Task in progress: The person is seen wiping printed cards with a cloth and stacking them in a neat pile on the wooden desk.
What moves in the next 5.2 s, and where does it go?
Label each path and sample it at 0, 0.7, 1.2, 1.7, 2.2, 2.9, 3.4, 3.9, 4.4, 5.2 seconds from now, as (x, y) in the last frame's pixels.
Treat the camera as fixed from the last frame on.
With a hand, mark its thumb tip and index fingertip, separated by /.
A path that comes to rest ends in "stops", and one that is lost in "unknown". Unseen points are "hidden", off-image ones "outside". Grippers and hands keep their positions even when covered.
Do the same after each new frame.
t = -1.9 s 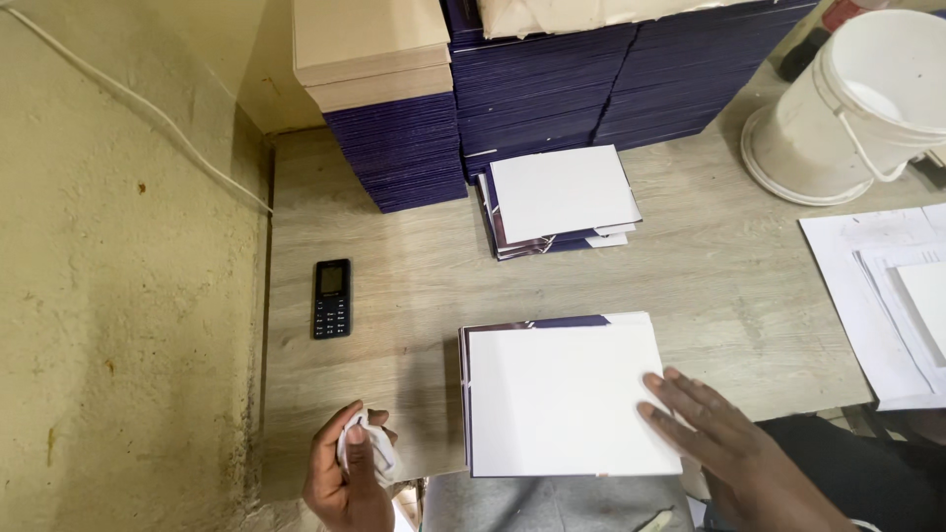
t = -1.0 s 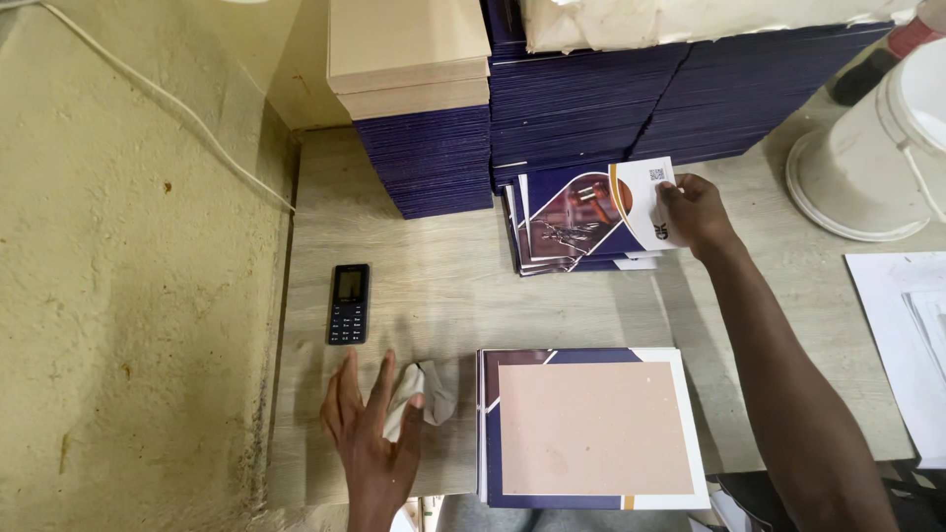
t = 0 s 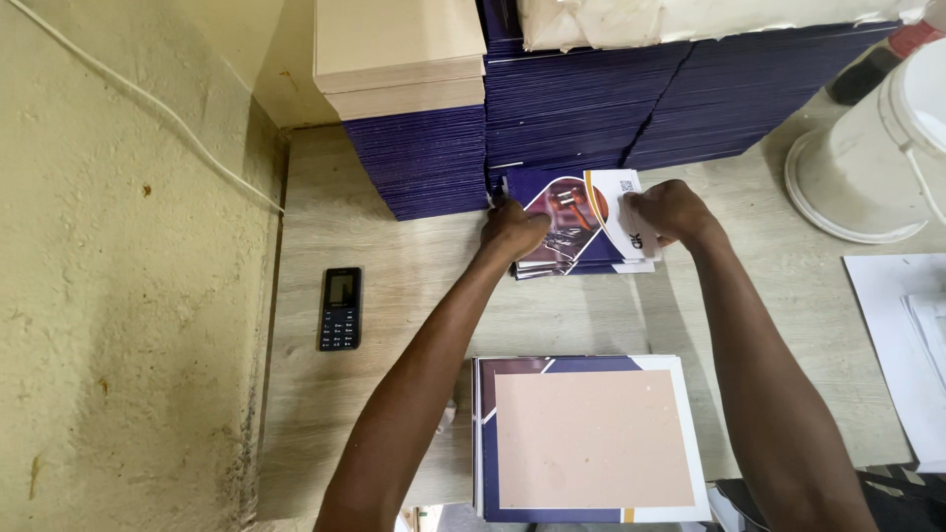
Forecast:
white paper sheet: hidden hidden hidden hidden hidden (778, 382) (773, 430) (621, 511) (620, 508) (624, 519)
left hand: (548, 228)/(517, 216) (541, 295)/(489, 211) (540, 281)/(498, 213) (540, 288)/(508, 218) (469, 306)/(476, 290) (414, 448)/(403, 397) (600, 489)/(616, 502) (605, 508)/(621, 520) (608, 494)/(606, 503) (503, 515)/(479, 499)
right hand: (629, 205)/(637, 227) (634, 285)/(679, 238) (632, 267)/(654, 237) (616, 280)/(651, 236) (735, 328)/(709, 312) (800, 373)/(842, 337) (807, 444)/(825, 361) outside/(724, 422) outside (763, 508)/(784, 501)

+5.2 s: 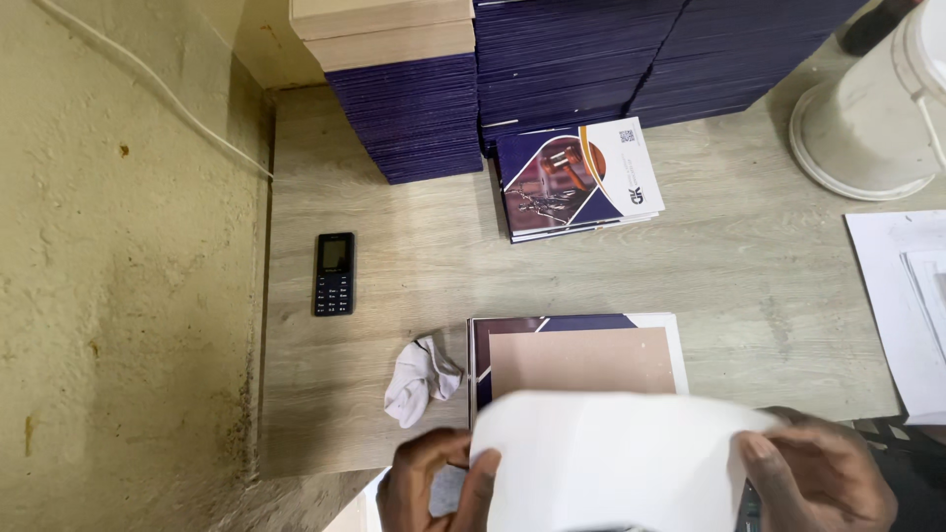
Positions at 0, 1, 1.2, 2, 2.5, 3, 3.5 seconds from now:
white paper sheet: (613, 463) (589, 401) stops
left hand: (494, 459)/(471, 444) (496, 382)/(498, 361) (498, 384)/(495, 349) stops
right hand: (750, 450)/(771, 443) (674, 366)/(667, 345) (673, 367)/(667, 348) (677, 366)/(672, 350) stops

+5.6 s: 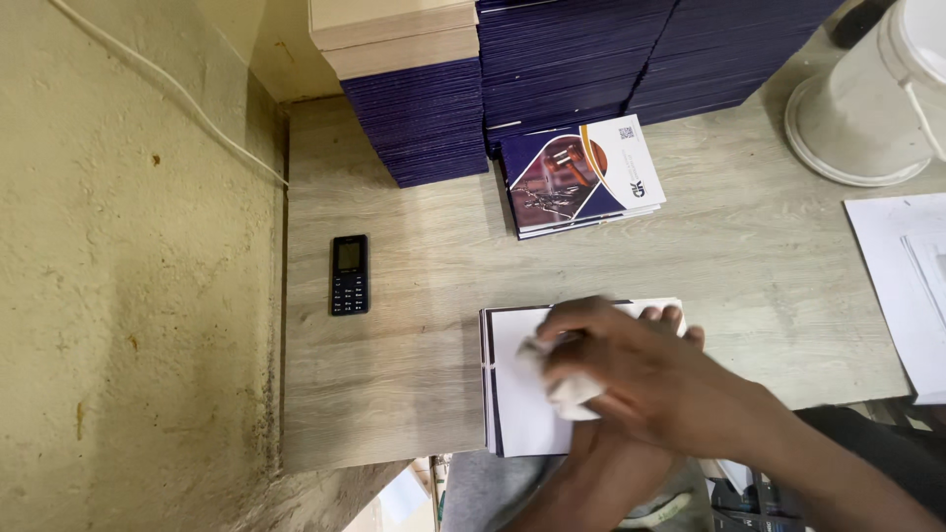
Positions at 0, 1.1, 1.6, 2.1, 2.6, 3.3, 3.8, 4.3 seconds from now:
crumpled white cloth: (566, 384) (579, 293) (676, 357) (707, 481) (661, 338) (629, 381) (511, 505) (389, 396)
printed card with pink board back: (588, 378) (588, 378) (588, 378) (588, 378) (588, 378) (588, 378) (588, 378) (608, 405)
white paper sheet: (588, 378) (588, 378) (588, 378) (588, 378) (588, 378) (588, 378) (588, 378) (609, 405)
left hand: (580, 386)/(539, 348) (555, 392)/(517, 307) (584, 367)/(532, 300) (542, 373)/(519, 303) (562, 378)/(525, 307) (537, 384)/(544, 303) (532, 483)/(519, 466) (389, 389)/(392, 384)
right hand: (589, 388)/(607, 325) (574, 314)/(560, 279) (695, 366)/(668, 334) (706, 481)/(668, 448) (655, 342)/(649, 320) (631, 416)/(622, 388) outside/(519, 469) (634, 484)/(613, 445)

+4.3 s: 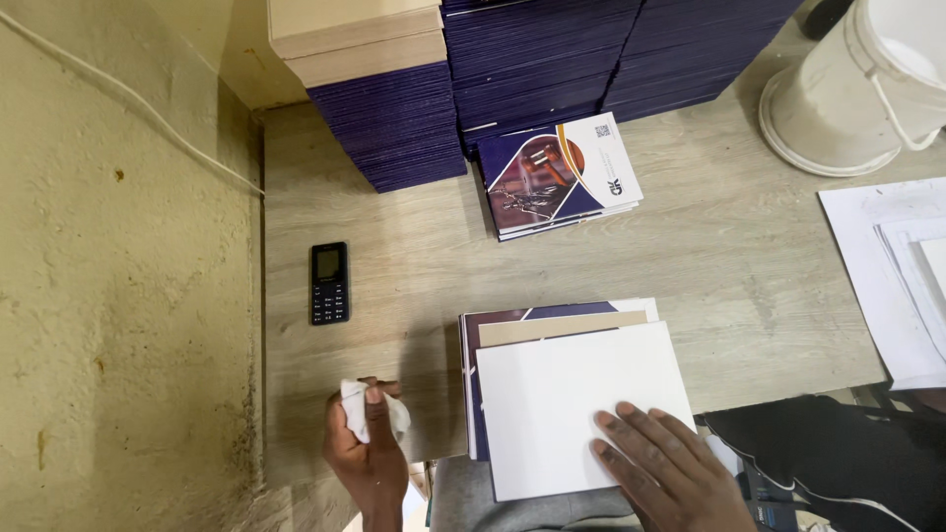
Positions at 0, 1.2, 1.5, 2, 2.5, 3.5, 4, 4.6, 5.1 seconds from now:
crumpled white cloth: (372, 409) (397, 394) (418, 380) (422, 376) (422, 376) (422, 376) (422, 376) (402, 352) (397, 351)
printed card with pink board back: (588, 409) (562, 167) stops
white paper sheet: (588, 409) (562, 167) stops
white paper sheet: hidden hidden hidden hidden hidden hidden (819, 338) (758, 351) (715, 315)
left hand: (371, 402)/(375, 396) (412, 394)/(393, 370) (441, 378)/(413, 356) (568, 408)/(567, 413) (537, 396)/(558, 406) (440, 389)/(439, 394) (488, 406)/(450, 353) (449, 394)/(447, 345) (605, 397)/(614, 395)
right hand: (617, 487)/(595, 449) (696, 239)/(660, 214) (751, 317)/(671, 295) (695, 463)/(580, 406) (632, 479)/(571, 394) (703, 387)/(678, 376) (654, 404)/(662, 339) (789, 350)/(791, 319) (748, 353)/(747, 289)

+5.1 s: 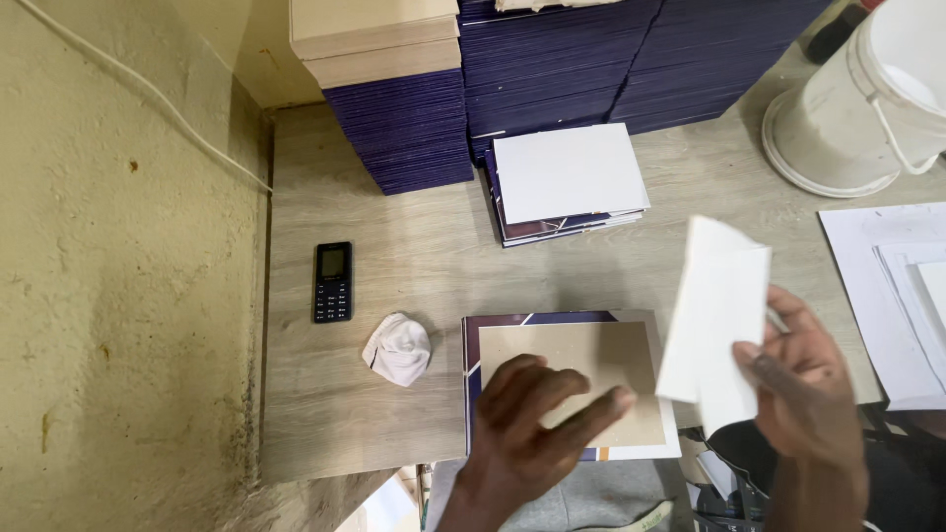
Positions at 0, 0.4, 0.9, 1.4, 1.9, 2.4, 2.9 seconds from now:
white paper sheet: (717, 325) (586, 420) (601, 435) (582, 410) (575, 367) stops
left hand: (606, 402)/(616, 399) (582, 386)/(594, 400) (547, 411)/(538, 419) (478, 396)/(482, 389) (476, 377)/(488, 342) (475, 372)/(486, 341) (478, 368)/(484, 337)
right hand: (747, 364)/(749, 301) (608, 443)/(679, 353) (719, 517)/(700, 473) (681, 398)/(671, 383) (665, 372)/(653, 341) stops

